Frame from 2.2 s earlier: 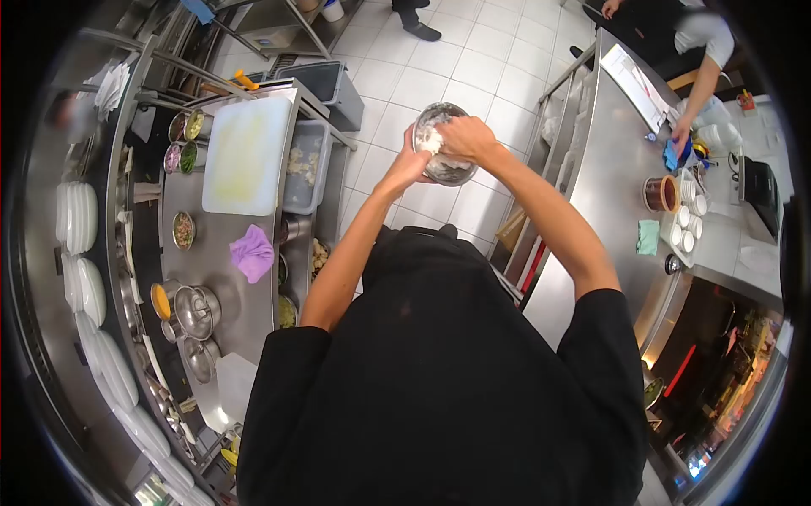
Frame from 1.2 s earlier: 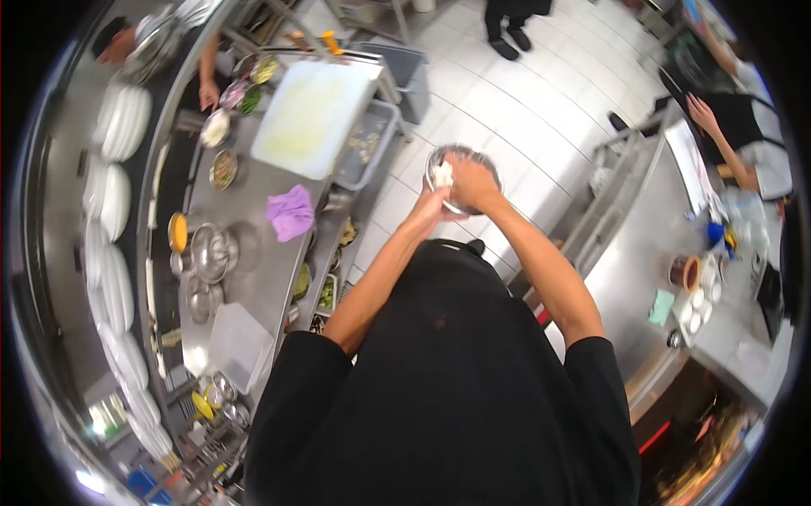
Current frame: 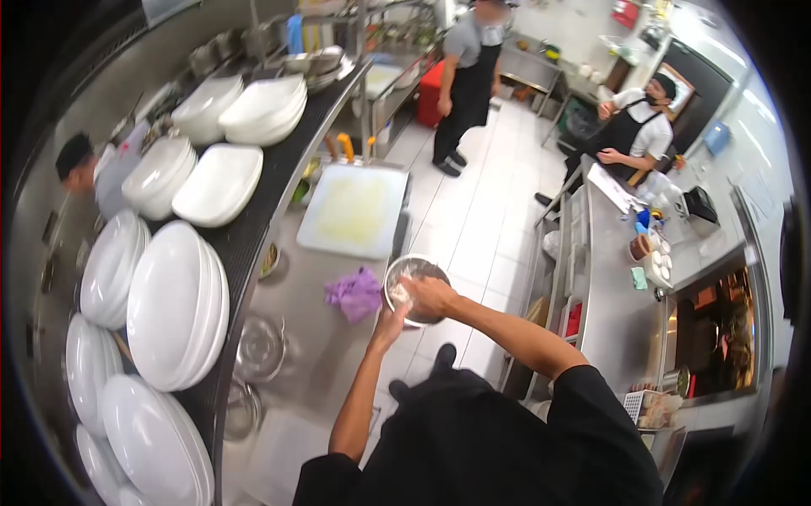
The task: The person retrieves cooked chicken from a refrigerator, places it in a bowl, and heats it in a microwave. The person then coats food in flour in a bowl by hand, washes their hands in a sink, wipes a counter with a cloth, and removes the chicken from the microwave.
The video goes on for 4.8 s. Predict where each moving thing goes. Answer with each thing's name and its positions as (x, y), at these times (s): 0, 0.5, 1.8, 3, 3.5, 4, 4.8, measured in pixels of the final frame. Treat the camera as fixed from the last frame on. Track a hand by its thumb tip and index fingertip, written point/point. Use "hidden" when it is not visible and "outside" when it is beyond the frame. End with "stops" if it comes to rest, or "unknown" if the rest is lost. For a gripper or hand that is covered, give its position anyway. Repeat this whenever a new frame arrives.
small steel bowl of floured food: (417, 290) (449, 279) (421, 329) (309, 420) outside hidden hidden
left hand: (404, 305)/(399, 286) (435, 294)/(442, 284) (427, 329)/(425, 306) (323, 433)/(314, 421) outside outside (523, 349)/(516, 351)
right hand: (411, 303)/(403, 278) (444, 285)/(437, 266) (422, 288)/(410, 276) (316, 409)/(296, 407) outside outside (606, 375)/(602, 373)

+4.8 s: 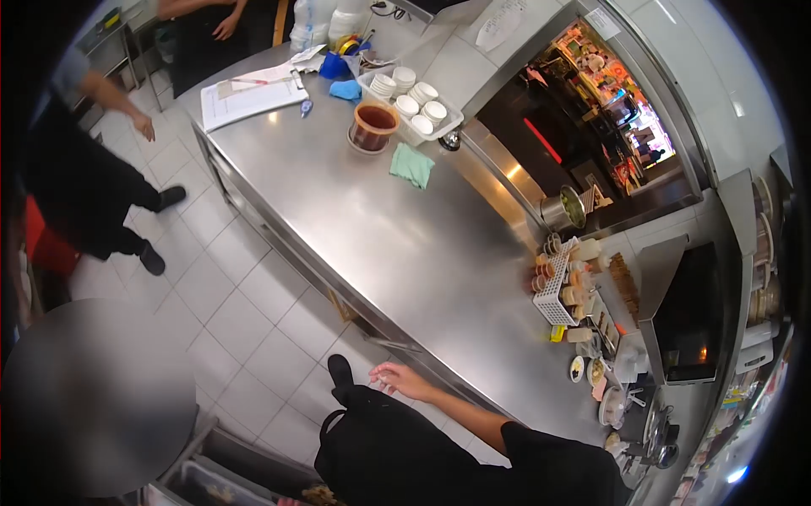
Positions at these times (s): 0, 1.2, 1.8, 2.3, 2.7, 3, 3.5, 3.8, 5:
left hand: outside/(284, 499) (46, 197)/(50, 200) unknown
right hand: (381, 375)/(372, 374) (104, 43)/(105, 48) (108, 61)/(110, 66) (110, 36)/(112, 39) unknown

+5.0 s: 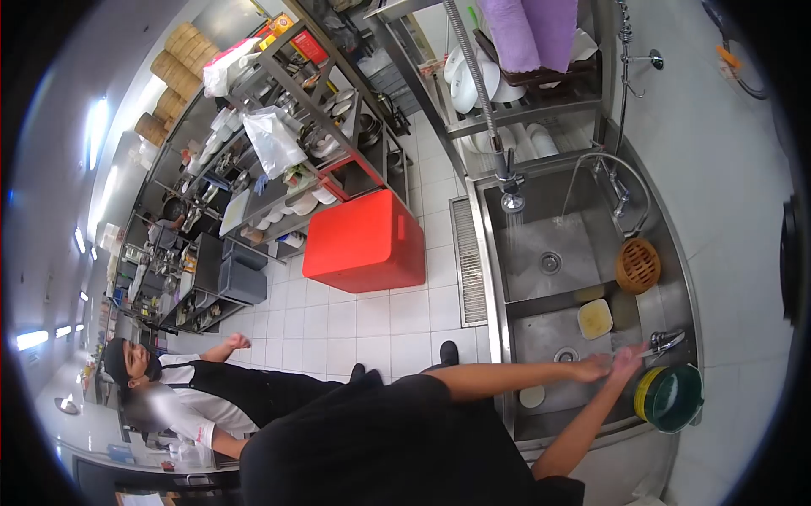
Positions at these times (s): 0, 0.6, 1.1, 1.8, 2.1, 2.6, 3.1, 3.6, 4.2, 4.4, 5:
left hand: (606, 370)/(607, 358) (651, 354)/(655, 364) (628, 358)/(624, 357) (368, 336)/(375, 335) (303, 359)/(308, 356) (246, 362)/(248, 361) (217, 316)/(222, 316) (212, 321)/(216, 323) (181, 340)/(184, 342) (173, 329)/(175, 329) (174, 325)/(177, 326)
right hand: (639, 348)/(636, 340) (661, 339)/(658, 342) (675, 352)/(678, 348) (505, 328)/(500, 330) (405, 249)/(409, 242) (325, 264)/(325, 263) (267, 268)/(267, 268) (238, 251)/(239, 252) (206, 288)/(209, 290) (204, 295)/(207, 297) (176, 292)/(176, 293)

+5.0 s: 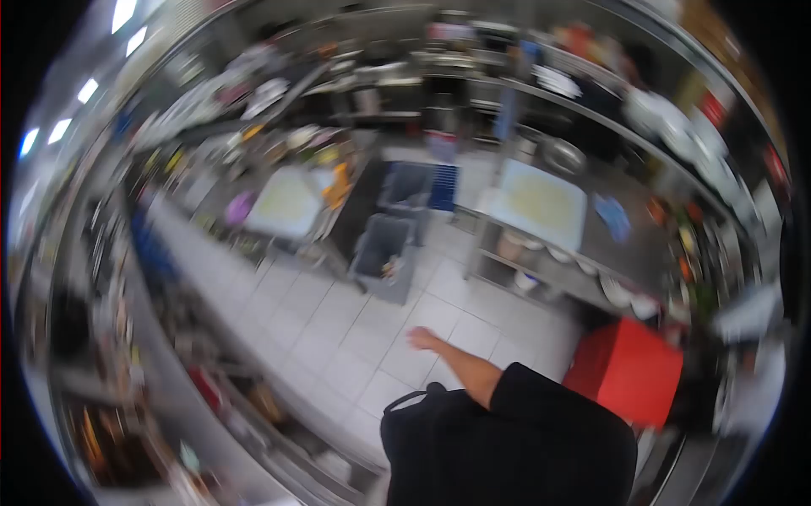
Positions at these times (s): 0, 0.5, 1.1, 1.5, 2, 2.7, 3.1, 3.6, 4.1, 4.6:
purple cleaning cloth: (239, 207) (239, 207) (239, 207) (239, 207) (239, 207) (247, 183) (240, 181) (209, 203) (195, 179) (186, 198)
large translucent plastic tub: (192, 187) (192, 187) (192, 187) (192, 187) (192, 187) (192, 187) (192, 187) (184, 208) (149, 233) (137, 227)
left hand: (378, 456)/(382, 456) (309, 310)/(312, 308) (275, 268)/(285, 273) (243, 264)/(249, 264) (230, 361)/(235, 363) (173, 254)/(177, 256) (165, 198)/(169, 202) (160, 211)/(166, 214) (133, 233)/(137, 237) (126, 227)/(128, 229)
right hand: (409, 338)/(408, 339) (416, 358)/(418, 358) (364, 425)/(369, 419) (353, 333)/(358, 327) (211, 211)/(214, 210) (221, 182)/(226, 173) (212, 178)/(216, 168) (183, 199)/(187, 191) (175, 183)/(175, 177) (166, 194)/(167, 189)

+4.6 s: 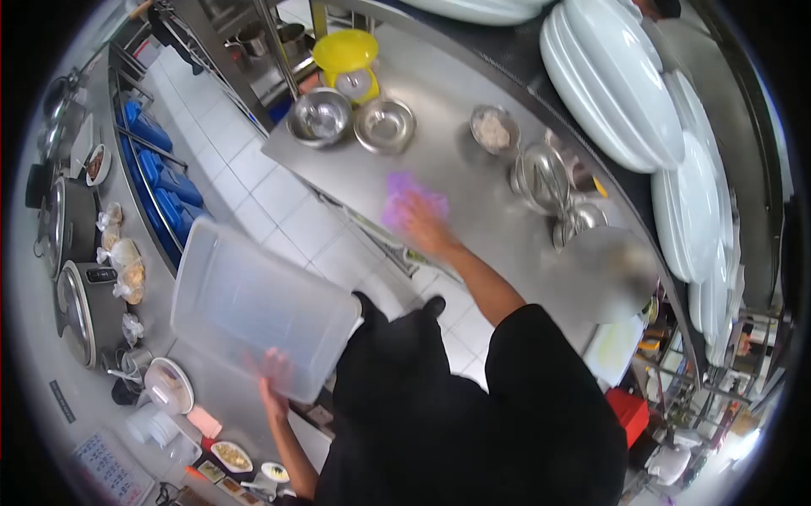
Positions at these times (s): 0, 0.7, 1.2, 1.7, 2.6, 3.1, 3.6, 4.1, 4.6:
purple cleaning cloth: (414, 205) (575, 320) (566, 314) hidden hidden hidden hidden hidden hidden
large translucent plastic tub: (264, 310) (425, 244) (390, 256) (205, 238) (109, 93) (87, 66) hidden hidden hidden
left hand: (267, 370)/(248, 347) (413, 292)/(403, 278) (374, 321)/(359, 294) (202, 319)/(196, 301) (79, 158)/(88, 154) (65, 111)/(71, 107) unknown
right hand: (406, 217)/(402, 194) (571, 318)/(586, 312) (554, 318)/(564, 307) (406, 250)/(404, 241) (104, 99)/(105, 104) (84, 70)/(84, 74) unknown

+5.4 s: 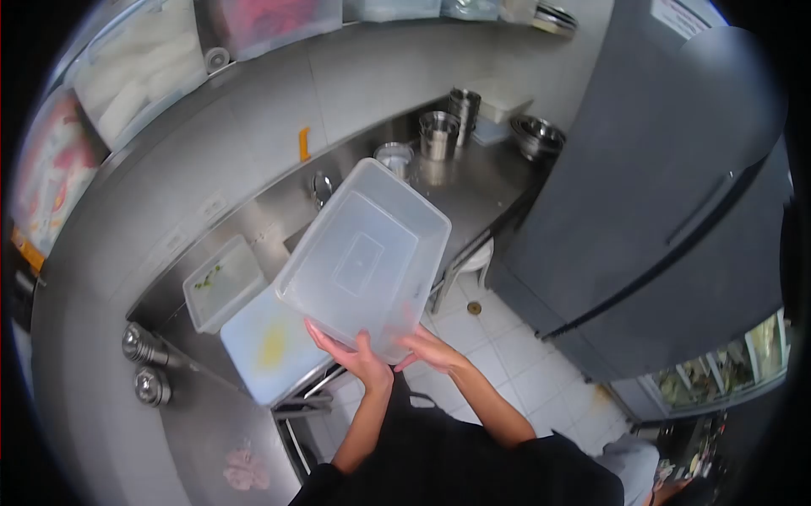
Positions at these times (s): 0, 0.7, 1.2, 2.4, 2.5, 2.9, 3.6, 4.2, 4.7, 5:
large translucent plastic tub: (364, 259) (493, 86) (477, 95) hidden hidden hidden hidden hidden hidden hidden
left hand: (361, 332)/(312, 319) (329, 191)/(339, 192) (337, 193)/(338, 196) (468, 409)/(469, 405) (460, 431)/(459, 427) (452, 505)/(448, 503) (457, 472)/(457, 468) outside outside outside
right hand: (400, 338)/(400, 311) (512, 93)/(509, 99) (499, 78)/(495, 78) (363, 235)/(373, 238) (354, 276)/(365, 279) (235, 417)/(235, 422) outside outside unknown

